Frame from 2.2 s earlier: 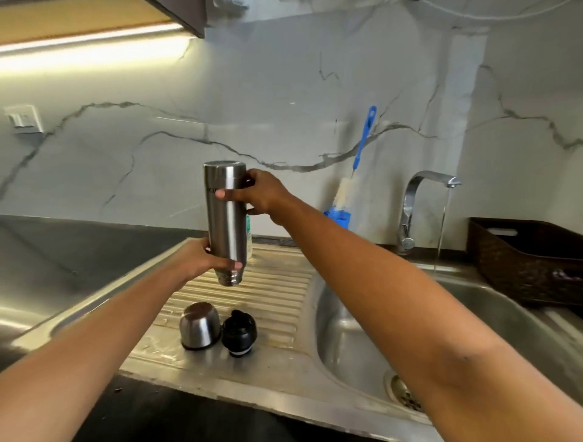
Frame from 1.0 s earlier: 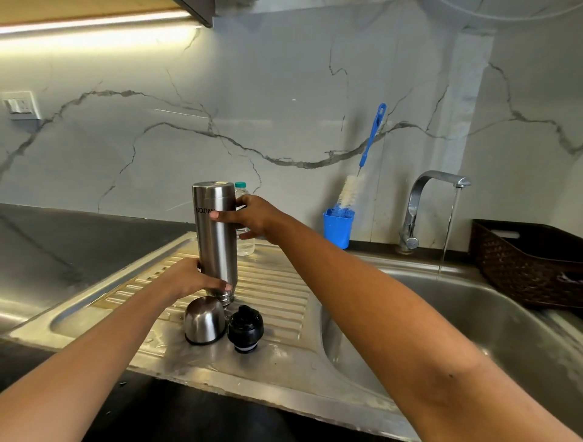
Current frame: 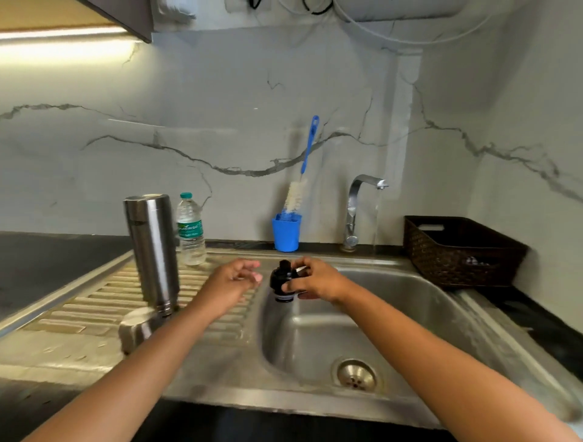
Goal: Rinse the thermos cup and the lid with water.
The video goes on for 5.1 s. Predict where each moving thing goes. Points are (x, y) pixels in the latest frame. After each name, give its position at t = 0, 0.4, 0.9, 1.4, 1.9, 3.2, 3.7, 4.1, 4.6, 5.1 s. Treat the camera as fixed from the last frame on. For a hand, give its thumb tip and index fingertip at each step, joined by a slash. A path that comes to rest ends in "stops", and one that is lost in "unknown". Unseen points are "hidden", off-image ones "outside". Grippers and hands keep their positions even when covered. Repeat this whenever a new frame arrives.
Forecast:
black thermos stopper lid: (284, 281) (361, 263) (370, 271) (370, 274) (373, 273) (370, 280) (371, 277) (374, 278) (370, 276) (368, 273)
left hand: (261, 278)/(264, 265) (361, 260)/(359, 258) (369, 268)/(368, 264) (368, 274)/(365, 264) (372, 277)/(368, 261) (366, 269)/(365, 269) (366, 268)/(364, 269) (367, 278)/(368, 274) (362, 274)/(362, 270) (368, 275)/(364, 269)
right hand: (283, 289)/(286, 270) (367, 265)/(366, 259) (376, 272)/(375, 265) (378, 282)/(378, 267) (379, 284)/(382, 266) (376, 287)/(373, 267) (381, 264)/(377, 272) (380, 276)/(385, 270) (378, 265)/(375, 275) (377, 269)/(373, 263)

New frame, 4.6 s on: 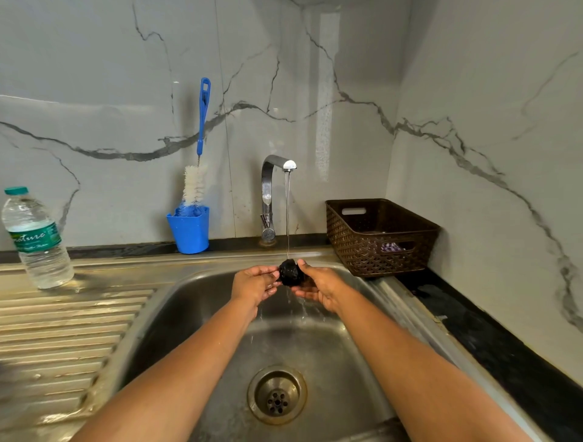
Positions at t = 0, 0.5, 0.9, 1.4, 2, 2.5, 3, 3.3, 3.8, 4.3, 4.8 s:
left hand: (278, 273)/(277, 269) (284, 274)/(281, 267) (280, 271)/(277, 263) (279, 268)/(278, 271) (280, 267)/(280, 269) (288, 270)/(286, 258) (286, 275)/(285, 261) (284, 269)/(286, 262) (285, 274)/(280, 255) (277, 272)/(282, 255) (287, 265)/(284, 250)
right hand: (295, 261)/(294, 273) (293, 267)/(290, 260) (295, 270)/(298, 260) (296, 264)/(294, 263) (296, 286)/(293, 259) (301, 257)/(301, 264) (300, 258)/(301, 266) (298, 270)/(300, 260) (295, 274)/(295, 261) (300, 272)/(292, 262) (304, 263)/(297, 260)

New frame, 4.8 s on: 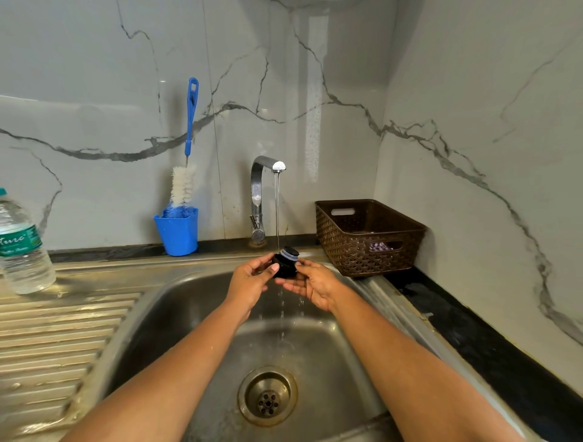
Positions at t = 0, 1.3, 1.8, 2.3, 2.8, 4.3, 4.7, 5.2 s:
black thermos stopper lid: (285, 263) (271, 262) (279, 264) (284, 271) (275, 269) (230, 299) (233, 295) (229, 299)
left hand: (277, 266)/(274, 251) (270, 276)/(266, 263) (277, 275)/(272, 260) (282, 274)/(276, 263) (273, 283)/(270, 270) (232, 311)/(228, 294) (230, 311)/(226, 291) (214, 296)/(223, 309)
right hand: (294, 264)/(286, 260) (281, 271)/(278, 250) (284, 276)/(287, 261) (290, 276)/(288, 273) (283, 282)/(282, 263) (228, 324)/(233, 295) (227, 322)/(237, 302) (229, 324)/(232, 283)

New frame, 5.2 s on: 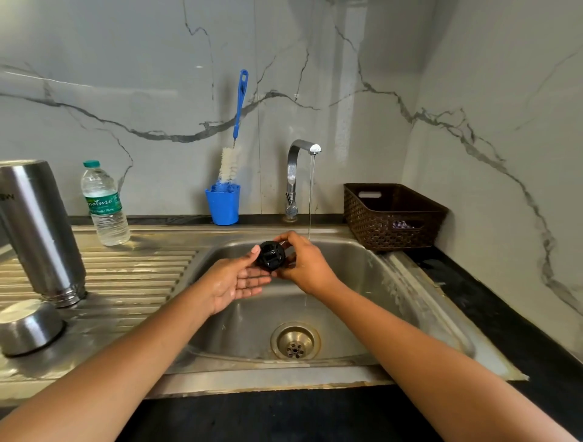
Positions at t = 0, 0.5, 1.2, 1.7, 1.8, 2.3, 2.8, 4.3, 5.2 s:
black thermos stopper lid: (271, 255) (271, 245) (269, 272) (252, 241) (230, 241) outside outside hidden hidden
steel thermos cup: (28, 326) (28, 326) (28, 326) (28, 326) (28, 326) (28, 326) (25, 328) (314, 242) (312, 237)
left hand: (260, 252)/(266, 263) (263, 253)/(263, 227) (261, 273)/(264, 251) (249, 239)/(248, 239) (235, 238)/(230, 231) (3, 280)/outside outside (306, 246)/(305, 235) (304, 238)/(303, 229)
right hand: (271, 274)/(274, 243) (273, 258)/(281, 232) (267, 276)/(270, 250) (251, 259)/(265, 233) (245, 264)/(251, 241) (173, 338)/(171, 325) outside/(38, 299) (309, 250)/(318, 231) (320, 233)/(318, 233)

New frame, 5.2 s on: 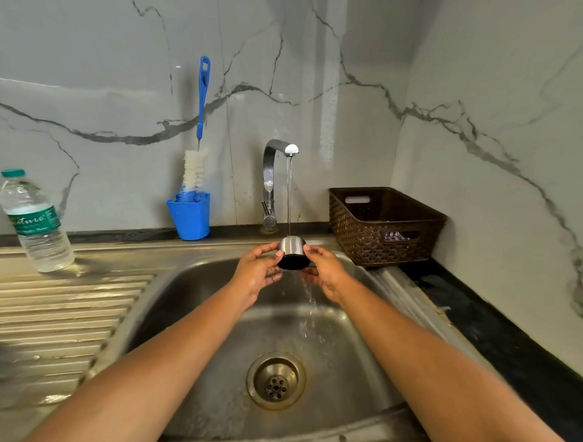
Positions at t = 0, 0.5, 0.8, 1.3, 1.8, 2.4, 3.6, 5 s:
steel thermos cup: (292, 252) (289, 257) (295, 253) (293, 248) (296, 250) (294, 256) (285, 259) (286, 299)
left hand: (282, 255)/(282, 244) (282, 246)/(281, 259) (289, 255)/(290, 248) (288, 258)/(283, 234) (292, 248)/(285, 231) (278, 245)/(281, 249) (281, 265)/(275, 246) (284, 285)/(277, 295)
right hand: (302, 248)/(299, 249) (288, 263)/(295, 238) (302, 238)/(296, 248) (293, 243)/(291, 254) (302, 241)/(295, 250) (301, 241)/(300, 254) (295, 258)/(288, 250) (286, 286)/(294, 300)

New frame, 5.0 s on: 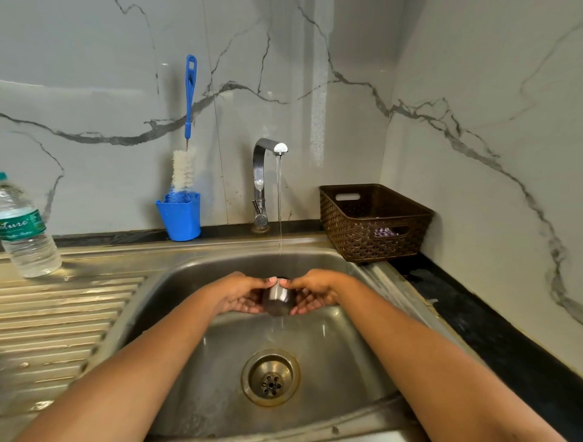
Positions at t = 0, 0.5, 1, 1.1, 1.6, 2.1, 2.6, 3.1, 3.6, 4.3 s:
steel thermos cup: (279, 297) (283, 277) (281, 265) (279, 281) (281, 262) (275, 264) (246, 256) (181, 269) (182, 258) (59, 323)
left hand: (276, 282)/(270, 293) (280, 283)/(277, 265) (276, 279)/(272, 255) (274, 287)/(272, 265) (277, 273)/(271, 249) (275, 263)/(266, 250) (259, 250)/(246, 232) (193, 259)/(178, 245) (193, 249)/(181, 244) (77, 321)/(73, 284)
right hand: (278, 283)/(287, 298) (282, 287)/(291, 270) (283, 281)/(288, 256) (284, 289)/(286, 267) (281, 275)/(286, 250) (282, 255)/(284, 281) (285, 261)/(289, 270) (244, 230)/(237, 202) (222, 265)/(242, 263) (238, 318)/(252, 318)

